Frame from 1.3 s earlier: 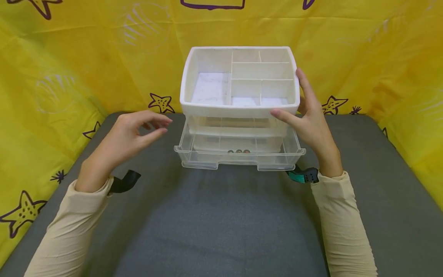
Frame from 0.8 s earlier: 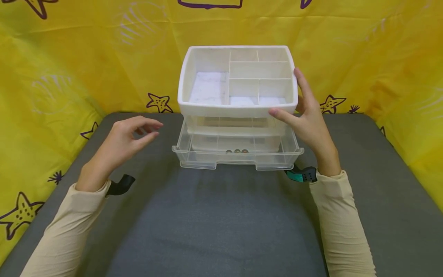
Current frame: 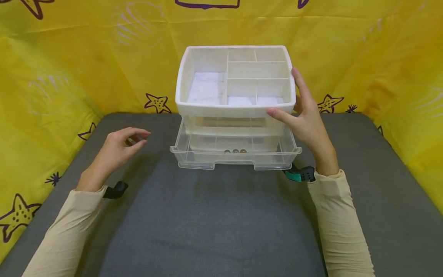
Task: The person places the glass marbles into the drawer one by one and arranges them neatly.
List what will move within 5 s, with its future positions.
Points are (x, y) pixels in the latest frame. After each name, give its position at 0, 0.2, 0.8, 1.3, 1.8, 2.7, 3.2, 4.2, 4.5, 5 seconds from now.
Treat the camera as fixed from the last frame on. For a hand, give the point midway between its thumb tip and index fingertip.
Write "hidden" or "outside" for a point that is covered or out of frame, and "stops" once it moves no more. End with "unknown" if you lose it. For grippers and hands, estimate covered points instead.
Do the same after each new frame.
left hand: (144, 140) (141, 141) (138, 145) (133, 147) (131, 148) (134, 152) (137, 150) (148, 142) (150, 140) (153, 135)

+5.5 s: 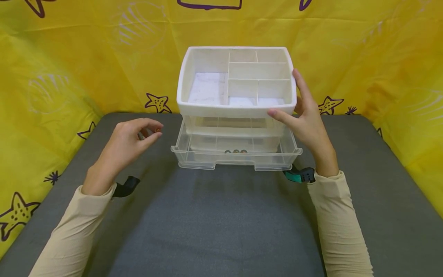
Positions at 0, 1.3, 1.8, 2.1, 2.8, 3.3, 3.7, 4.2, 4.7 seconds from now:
red glass marble: hidden hidden (189, 128) (198, 130) (214, 133) (220, 138) (222, 141) (223, 142) (223, 144)
left hand: (157, 132) (172, 128) (188, 133) (198, 134) (215, 136) (222, 141) (221, 145) (222, 146) (223, 149)

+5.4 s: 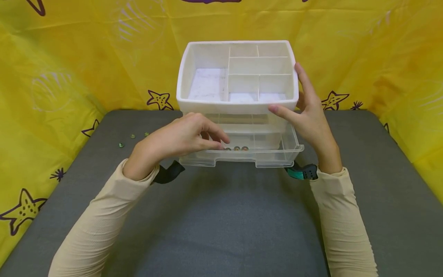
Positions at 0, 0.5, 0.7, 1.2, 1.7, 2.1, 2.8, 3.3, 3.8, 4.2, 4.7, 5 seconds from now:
left hand: (223, 147) (221, 136) (215, 132) (199, 123) (185, 119) (164, 116) (142, 111) (132, 113) (124, 120) (123, 126) (119, 136) (119, 140)

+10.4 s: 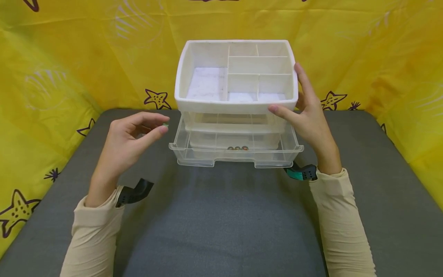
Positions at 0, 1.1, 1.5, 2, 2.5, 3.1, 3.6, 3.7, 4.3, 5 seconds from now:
green glass marble: (165, 125) (197, 122) (212, 128) (219, 134) hidden hidden hidden hidden (187, 154) (187, 154)
left hand: (163, 126) (196, 125) (213, 130) (220, 137) (221, 142) (221, 141) (209, 131) (205, 129) (184, 119) (166, 114)

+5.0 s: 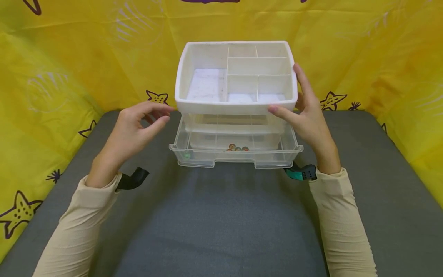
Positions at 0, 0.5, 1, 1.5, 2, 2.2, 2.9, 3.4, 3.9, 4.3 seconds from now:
left hand: (166, 115) (162, 119) (156, 125) (150, 127) (146, 129) (145, 129) (141, 133) (143, 136) stops

